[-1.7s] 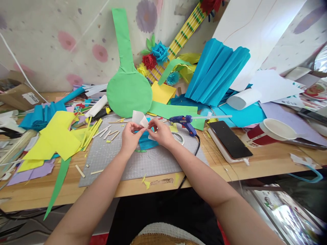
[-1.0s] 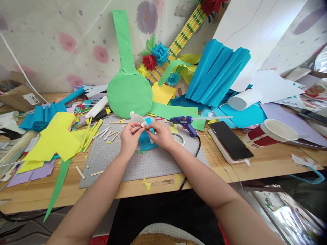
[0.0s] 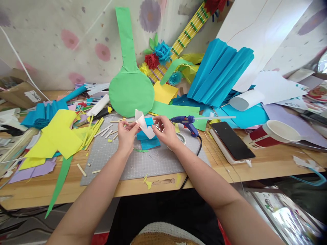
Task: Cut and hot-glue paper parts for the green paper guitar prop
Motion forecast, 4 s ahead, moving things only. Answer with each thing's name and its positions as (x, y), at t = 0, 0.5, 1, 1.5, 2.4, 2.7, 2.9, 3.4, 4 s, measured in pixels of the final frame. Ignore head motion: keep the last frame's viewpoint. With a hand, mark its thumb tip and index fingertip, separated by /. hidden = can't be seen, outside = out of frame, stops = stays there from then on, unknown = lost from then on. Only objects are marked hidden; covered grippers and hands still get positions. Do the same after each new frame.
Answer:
white paper sheet: (144, 125) (143, 124) (143, 122) (142, 121) (138, 120) (140, 121) (143, 120) (140, 119) (130, 116)
white-handled scissors: (179, 137) (179, 137) (179, 137) (179, 137) (179, 137) (179, 137) (179, 137) (179, 137) (167, 135)
left hand: (140, 123)/(127, 124) (141, 124)/(128, 124) (142, 124)/(130, 125) (144, 125)/(134, 124) (136, 122)/(125, 125) (142, 124)/(131, 126) (145, 126)/(135, 124) (138, 124)/(128, 125) (129, 122)/(121, 125)
right hand: (153, 127)/(153, 120) (152, 127)/(152, 122) (145, 132)/(148, 126) (146, 131)/(150, 125) (150, 123)/(157, 120) (147, 125)/(156, 121) (150, 123)/(159, 119) (155, 122)/(158, 120) (171, 139)/(176, 137)

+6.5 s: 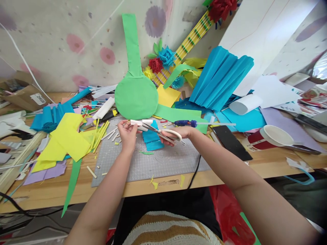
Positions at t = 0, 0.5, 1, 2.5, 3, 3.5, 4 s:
left hand: (137, 124)/(127, 122) (140, 126)/(126, 116) (140, 126)/(125, 116) (142, 126)/(126, 116) (141, 126)/(126, 116) (140, 126)/(126, 116) (136, 126)/(121, 119)

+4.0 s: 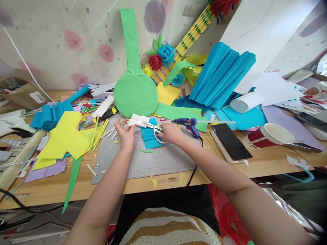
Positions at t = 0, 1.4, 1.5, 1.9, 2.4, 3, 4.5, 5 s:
small white paper roll: (131, 124) (146, 128) (146, 128) (145, 129) (146, 129) (145, 129) (142, 127) (141, 128)
white-handled scissors: (157, 130) (164, 134) stops
blue hot glue gun: (188, 124) (188, 124) (188, 124) (188, 124) (190, 122) (191, 117) (176, 112) (165, 126)
wide green paper strip: (180, 113) (180, 113) (180, 113) (180, 113) (180, 113) (178, 109) (188, 114) (188, 114)
left hand: (135, 124)/(121, 117) (148, 129)/(143, 125) (148, 129)/(143, 125) (146, 128)/(142, 125) (148, 130)/(145, 126) (147, 129)/(144, 127) (144, 128)/(143, 126) (144, 128)/(141, 126)
right hand: (157, 134)/(162, 130) (149, 130)/(151, 126) (150, 131)/(152, 127) (178, 140)/(184, 140) (188, 128)/(196, 124) (189, 126)/(193, 124) (171, 121)/(170, 120) (162, 133)/(161, 127)

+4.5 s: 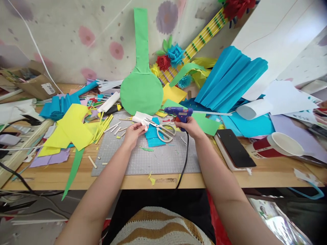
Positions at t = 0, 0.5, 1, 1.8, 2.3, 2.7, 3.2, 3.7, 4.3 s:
small white paper roll: (145, 125) (144, 126) (144, 126) (146, 128) (148, 130) (150, 131) (148, 128) (147, 127) (144, 126)
blue hot glue gun: (180, 113) (168, 126) (170, 126) (168, 127) (170, 126) (171, 125) (188, 118) (185, 119) (185, 119)
left hand: (147, 126)/(146, 124) (146, 126)/(144, 124) (147, 126)/(145, 125) (148, 127)/(146, 125) (150, 129)/(149, 127) (152, 131)/(150, 129) (149, 129)/(148, 126) (149, 127)/(147, 126) (145, 124)/(142, 124)
right hand: (175, 122)/(174, 120) (164, 133)/(163, 127) (165, 132)/(165, 126) (165, 133)/(164, 128) (165, 131)/(164, 126) (166, 131)/(165, 127) (182, 121)/(184, 122) stops

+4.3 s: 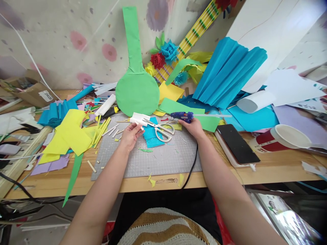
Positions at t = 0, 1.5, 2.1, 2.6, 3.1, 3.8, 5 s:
small white paper roll: (141, 127) (144, 128) (149, 131) (150, 131) (149, 130) (151, 128) (144, 128)
white-handled scissors: (160, 129) (160, 129) (160, 129) (160, 129) (160, 129) (160, 129) (161, 122)
left hand: (141, 125)/(139, 125) (148, 128)/(146, 128) (151, 130)/(147, 132) (150, 127)/(150, 128) (145, 125)/(149, 130) (152, 131)/(152, 130) (144, 128)/(142, 127)
right hand: (178, 120)/(181, 120) (148, 132)/(148, 130) (149, 135)/(149, 136) (150, 133)/(151, 137) (150, 134)/(151, 136) (154, 131)/(153, 137) (162, 128)/(164, 126)

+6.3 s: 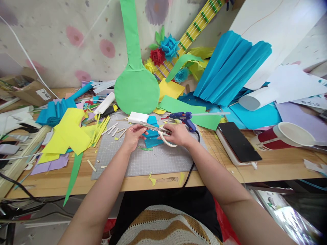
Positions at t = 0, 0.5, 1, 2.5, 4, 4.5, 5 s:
white-handled scissors: (160, 131) (162, 126) (161, 121) (155, 132) stops
left hand: (147, 128)/(146, 127) (145, 127)/(143, 126) (142, 125)/(140, 123) (140, 125)/(142, 125) (142, 126)/(142, 128) (142, 125)/(142, 129) (143, 123)/(141, 132)
right hand: (159, 137)/(167, 135) (162, 130)/(168, 130) (163, 126)/(165, 122) (152, 137)/(159, 136) stops

